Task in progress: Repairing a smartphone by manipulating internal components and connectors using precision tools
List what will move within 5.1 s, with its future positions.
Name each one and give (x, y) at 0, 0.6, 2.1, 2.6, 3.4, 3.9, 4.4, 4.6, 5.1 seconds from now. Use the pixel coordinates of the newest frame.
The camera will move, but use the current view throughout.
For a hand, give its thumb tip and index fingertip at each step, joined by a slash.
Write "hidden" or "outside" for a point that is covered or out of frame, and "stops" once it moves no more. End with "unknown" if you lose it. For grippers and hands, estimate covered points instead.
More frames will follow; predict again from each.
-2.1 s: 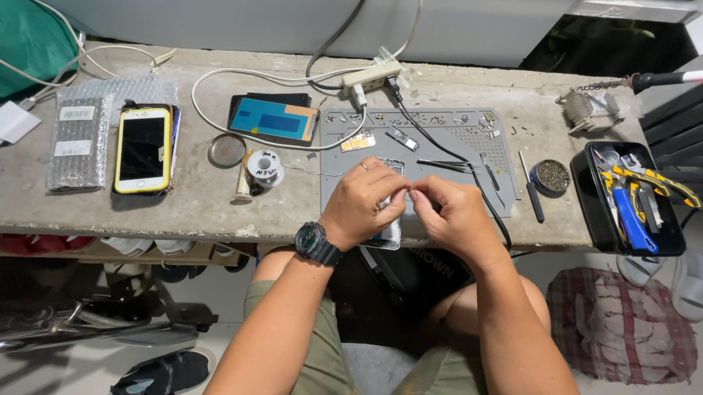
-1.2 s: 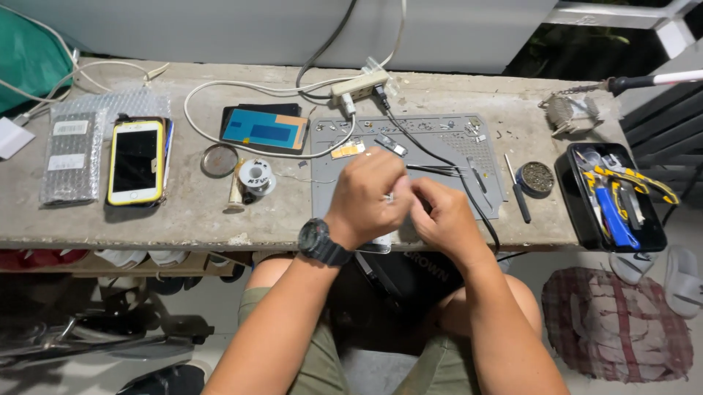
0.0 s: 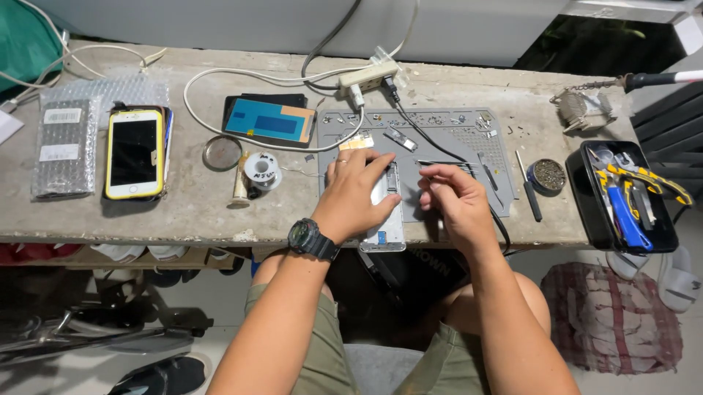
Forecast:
slim metal tweezers: (442, 180) (429, 176) (420, 192) (417, 190) (418, 188) (411, 197) (409, 199) (408, 197) (423, 184)
right hand: (434, 185)/(423, 172) (425, 177)/(416, 172) (400, 188)/(404, 189) (399, 186)/(404, 188) (402, 185)/(406, 184) (400, 188)/(398, 194) (396, 190)/(396, 198) (392, 187)/(395, 196) (406, 183)/(410, 179)

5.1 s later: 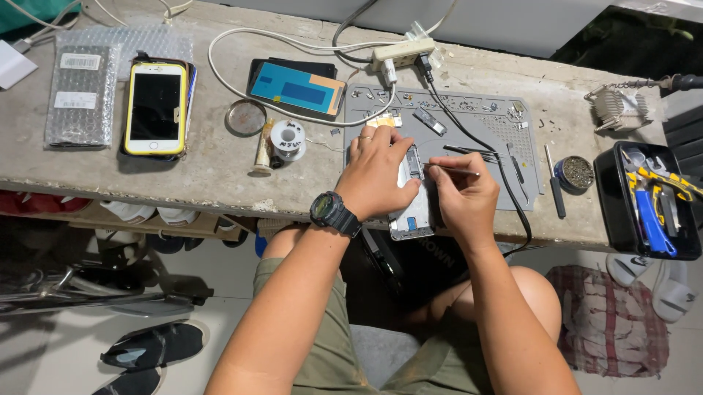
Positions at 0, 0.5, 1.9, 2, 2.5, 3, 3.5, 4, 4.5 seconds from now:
left hand: (415, 186)/(409, 145) (414, 185)/(408, 145) (416, 185)/(408, 145) (416, 185)/(409, 146) (415, 186)/(408, 145) (415, 186)/(408, 145) (415, 185)/(409, 145) (417, 188)/(422, 141) (418, 189)/(423, 138)
right hand: (434, 166)/(439, 163) (427, 168)/(431, 169) (428, 166)/(436, 165) (429, 167)/(435, 165) (429, 166)/(436, 163) (428, 165)/(435, 163) (434, 165)/(446, 161) (447, 175)/(444, 166) (447, 167)/(447, 163)

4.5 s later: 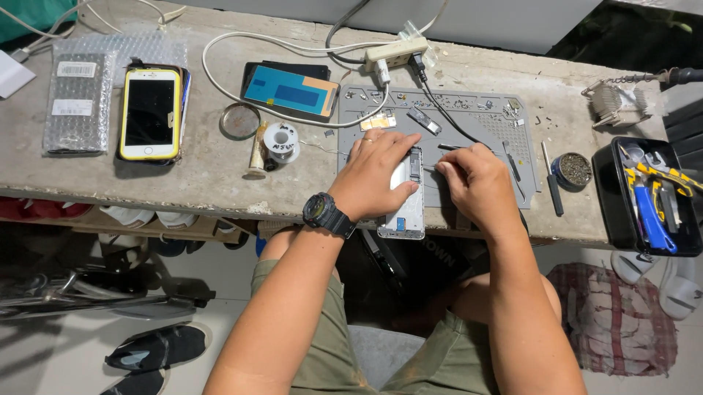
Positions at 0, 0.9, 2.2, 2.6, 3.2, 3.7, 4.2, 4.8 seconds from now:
slim metal tweezers: (451, 167) (448, 165) (471, 168) (477, 155) (478, 152) (460, 163) (461, 162) (440, 172)
left hand: (413, 189)/(417, 138) (413, 188)/(416, 138) (352, 129)/(346, 154) (354, 137)/(346, 109) (472, 220)/(491, 198) (419, 176)/(432, 161) (419, 190)/(420, 140) (419, 189)/(410, 137)
right hand: (443, 166)/(442, 162) (441, 168)/(439, 159) (447, 168)/(445, 162) (474, 149)/(459, 150) (463, 153)/(466, 147) (441, 167)/(450, 159) (440, 166)/(445, 160) (428, 169)/(426, 166)

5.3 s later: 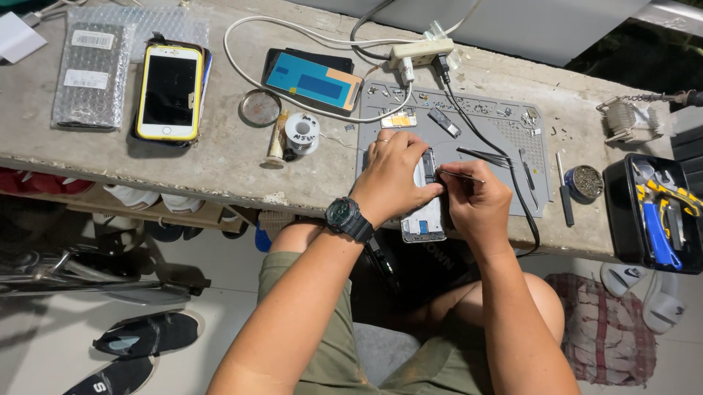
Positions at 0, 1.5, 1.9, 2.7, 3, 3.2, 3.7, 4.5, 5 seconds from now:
slim metal tweezers: (459, 176) (456, 182) (457, 180) (458, 186) (459, 185) (459, 185) (488, 153) (434, 154) (441, 150)
right hand: (446, 172)/(446, 169) (443, 171)/(441, 178) (444, 170)/(441, 177) (448, 173)/(443, 183) (451, 172)/(446, 184) (450, 172)/(445, 186) (483, 151)/(465, 152) (438, 166)/(446, 169) (437, 162)/(444, 164)

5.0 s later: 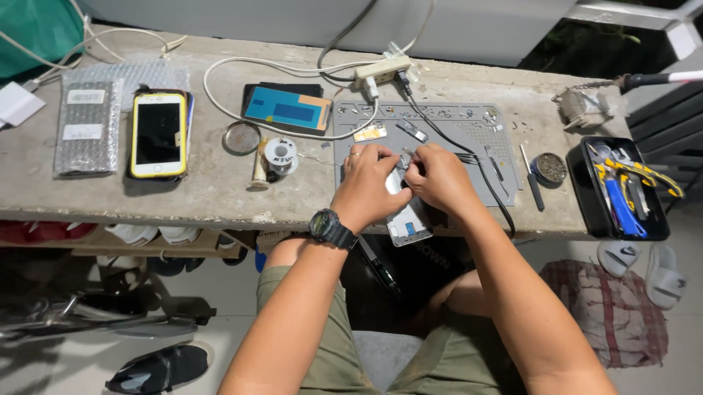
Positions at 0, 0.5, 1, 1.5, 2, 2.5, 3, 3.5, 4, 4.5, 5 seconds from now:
slim metal tweezers: (412, 156) (417, 153) (449, 153) (443, 165) (466, 157) (449, 167) (446, 168) (445, 167) (448, 163) (449, 161) (460, 155)
left hand: (407, 190)/(396, 162) (410, 191)/(398, 161) (413, 192)/(404, 151) (408, 186)/(407, 159) (403, 181)/(405, 155) (403, 179)/(407, 153) (404, 179)/(408, 153) (404, 178)/(407, 154) (403, 179)/(407, 154) (405, 179)/(409, 159) (393, 154)/(389, 165)
right hand: (410, 167)/(417, 168) (416, 163)/(422, 171) (442, 162)/(438, 174) (428, 174)/(427, 169) (472, 148)/(450, 153) (430, 172)/(434, 164) (428, 172)/(430, 165) (427, 171)/(430, 165) (430, 167)/(432, 159) (430, 163)/(434, 157) (445, 152)/(447, 153)

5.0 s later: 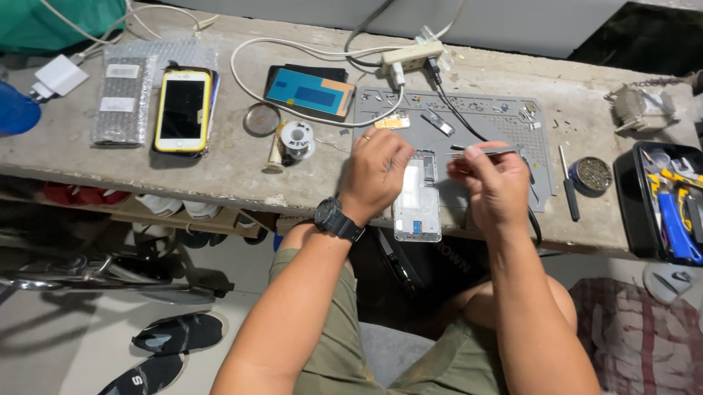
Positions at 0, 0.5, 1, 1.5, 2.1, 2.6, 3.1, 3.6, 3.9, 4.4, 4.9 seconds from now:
slim metal tweezers: (487, 153) (477, 158) (468, 165) (466, 168) (467, 169) (462, 175) (454, 181) (458, 179) (452, 184) (457, 180) (459, 178)
left hand: (411, 146)/(406, 158) (364, 152)/(363, 134) (431, 189)/(425, 155) stops
right hand: (470, 149)/(472, 149) (453, 157)/(464, 151) (448, 166)/(453, 161) (447, 167)/(450, 164) (448, 166)/(452, 165) (445, 170)/(451, 171) (441, 172)/(444, 177) (441, 173)/(447, 178) (439, 175)/(438, 181) (441, 173)/(448, 178) (442, 169)/(445, 174)

